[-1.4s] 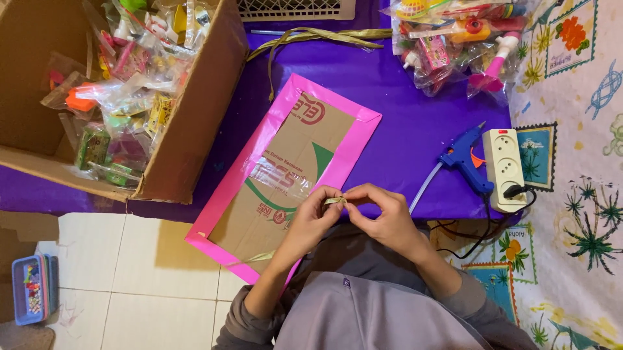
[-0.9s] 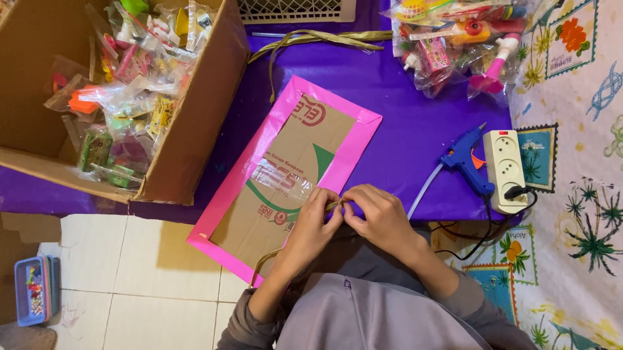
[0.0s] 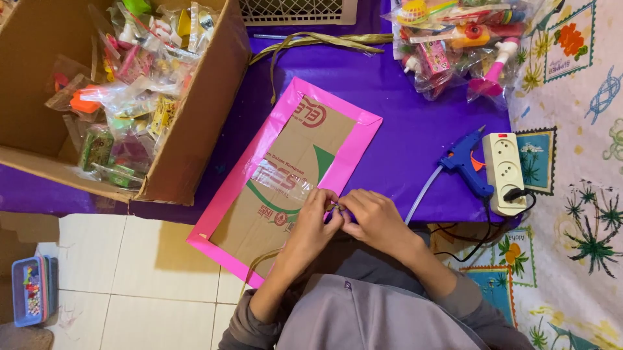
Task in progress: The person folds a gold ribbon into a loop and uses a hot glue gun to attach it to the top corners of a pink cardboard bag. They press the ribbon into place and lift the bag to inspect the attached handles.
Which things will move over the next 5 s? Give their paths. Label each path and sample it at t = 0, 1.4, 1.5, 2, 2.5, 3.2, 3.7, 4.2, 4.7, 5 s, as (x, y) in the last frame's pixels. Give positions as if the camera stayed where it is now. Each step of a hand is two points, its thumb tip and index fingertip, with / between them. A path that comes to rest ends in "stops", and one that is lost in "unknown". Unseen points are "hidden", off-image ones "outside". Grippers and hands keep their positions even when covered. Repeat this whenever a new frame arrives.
gold ribbon strip: (273, 252) (274, 225) (274, 226) (280, 235) (282, 243) (280, 250) (276, 257) stops
left hand: (338, 213)/(337, 201) (342, 205)/(347, 202) (342, 205)/(346, 202) (343, 206)/(347, 202) (344, 199)/(347, 198) (340, 198)/(345, 196) (336, 196)/(340, 197) (339, 200)/(341, 197) (336, 199)/(340, 197) (340, 203)/(344, 201)
right hand: (345, 212)/(343, 209) (350, 206)/(350, 203) (349, 206)/(350, 202) (352, 200)/(352, 199) (354, 199)/(355, 196) (352, 194)/(350, 195) (347, 196)/(342, 194) (345, 199)/(345, 199) (344, 198)/(346, 199) (347, 203)/(350, 204)

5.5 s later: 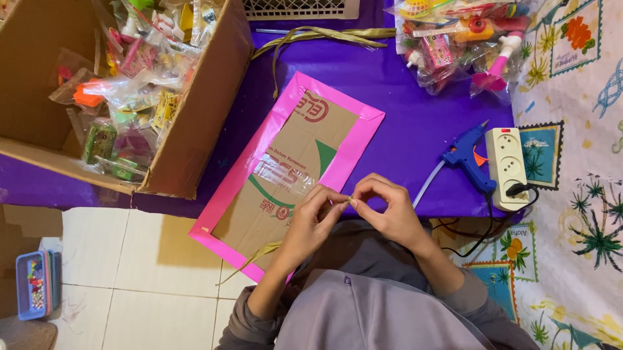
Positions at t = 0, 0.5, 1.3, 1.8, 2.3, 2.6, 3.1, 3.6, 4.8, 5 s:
gold ribbon strip: (274, 246) (275, 243) (273, 240) (274, 236) (273, 233) (278, 241) (281, 242) (282, 240) (276, 234) (275, 245)
left hand: (346, 204)/(348, 199) (345, 204)/(348, 197) (343, 205)/(346, 201) (346, 206)/(348, 202) (341, 199)/(341, 197) (343, 193)/(345, 191) (347, 192)/(350, 189) (347, 195)/(349, 191) (338, 194)/(343, 192) (340, 195)/(341, 192)
right hand: (351, 202)/(355, 203) (352, 204)/(354, 202) (353, 200)/(353, 202) (352, 200)/(351, 201) (352, 200)/(350, 200) (351, 200)/(351, 193) (355, 194)/(354, 192) (352, 193)/(351, 192) stops

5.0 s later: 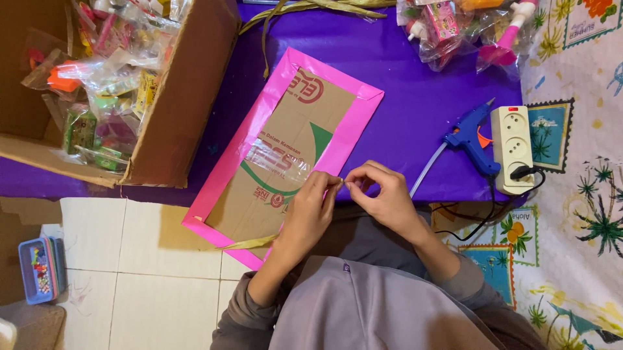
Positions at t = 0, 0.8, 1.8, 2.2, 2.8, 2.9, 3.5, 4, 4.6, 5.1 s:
gold ribbon strip: (272, 239) (269, 226) (269, 223) (268, 224) (269, 224) (269, 224) (268, 227) (270, 224) stops
left hand: (338, 186)/(340, 182) (337, 184)/(344, 175) (340, 188)/(345, 181) (338, 188)/(346, 184) (338, 186)/(344, 185) (337, 187)/(345, 186) (339, 189)/(344, 186) (341, 196)/(350, 193) (346, 200)/(353, 192) (345, 196)/(348, 189)
right hand: (347, 186)/(346, 182) (349, 181)/(346, 179) (352, 183)/(348, 185) (353, 185)/(349, 187) (353, 186)/(348, 186) (351, 187)/(348, 187) (354, 185)/(351, 200) (353, 185)/(360, 207) (355, 187)/(367, 206) (352, 191)/(347, 198)

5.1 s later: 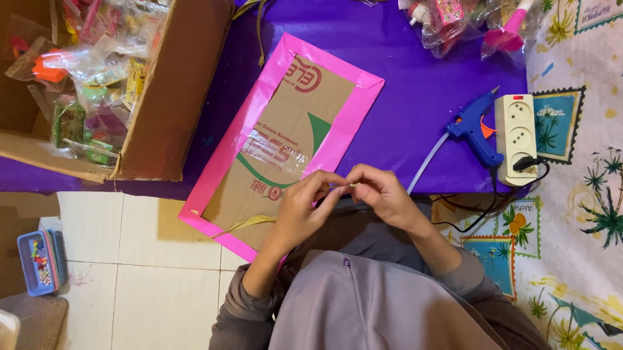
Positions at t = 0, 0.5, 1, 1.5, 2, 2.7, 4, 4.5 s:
gold ribbon strip: (269, 219) (266, 228) (352, 187) (257, 245) (256, 245) (251, 250) (245, 257) (347, 208)
left hand: (344, 191)/(347, 184) (338, 196)/(350, 190) (340, 191)/(348, 186) (340, 190)/(348, 185) (338, 194)/(343, 189) (340, 203)/(350, 199) (339, 205)/(345, 200) (338, 212)/(344, 207)
right hand: (351, 186)/(346, 193) (348, 188)/(358, 201) (364, 185)/(361, 201) (347, 186)/(348, 186) (345, 187)/(348, 192) (349, 198)/(355, 205) (347, 201)/(357, 210) (345, 211)/(359, 221)

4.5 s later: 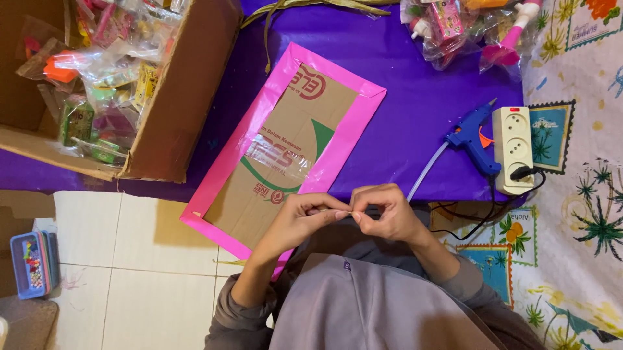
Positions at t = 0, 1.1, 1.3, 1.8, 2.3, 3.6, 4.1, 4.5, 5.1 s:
gold ribbon strip: (349, 212) (339, 200) (349, 201) (355, 213) (348, 195) (340, 198) (344, 182) (357, 164) (398, 157)
left hand: (341, 215)/(347, 211) (343, 207)/(345, 195) (343, 208)/(349, 202) (344, 217)/(354, 214) (336, 207)/(345, 203) (331, 207)/(335, 201) (308, 200)/(315, 206) (299, 193)/(310, 197) (332, 193)/(342, 196)
right hand: (348, 215)/(362, 225) (350, 202)/(350, 204) (353, 202)/(358, 209) (353, 217)/(362, 223) (387, 184)/(391, 195) (340, 200)/(340, 197) (380, 167)/(375, 166) (420, 154)/(414, 146) (461, 171)/(479, 137)

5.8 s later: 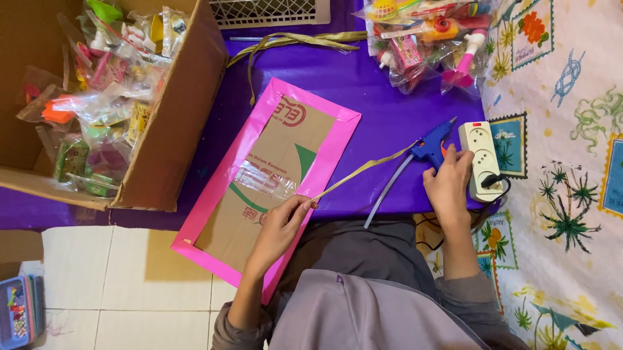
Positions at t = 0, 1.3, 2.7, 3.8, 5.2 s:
gold ribbon strip: (366, 167) (361, 167) (342, 173) (351, 113) (344, 101)
blue hot glue gun: (434, 144) (400, 143) (356, 159) (380, 97) (351, 64)
pink-edged cardboard bag: (267, 188) (268, 190) (265, 203) (272, 202) (272, 202)
left hand: (306, 206)/(316, 208) (311, 228)/(308, 212) (295, 199)/(292, 204) (298, 104)/(297, 108) (305, 111)/(309, 103)
right hand: (432, 173)/(450, 146) (397, 162)/(395, 155) (354, 177)/(343, 167) (380, 124)/(369, 115) (349, 90)/(347, 84)

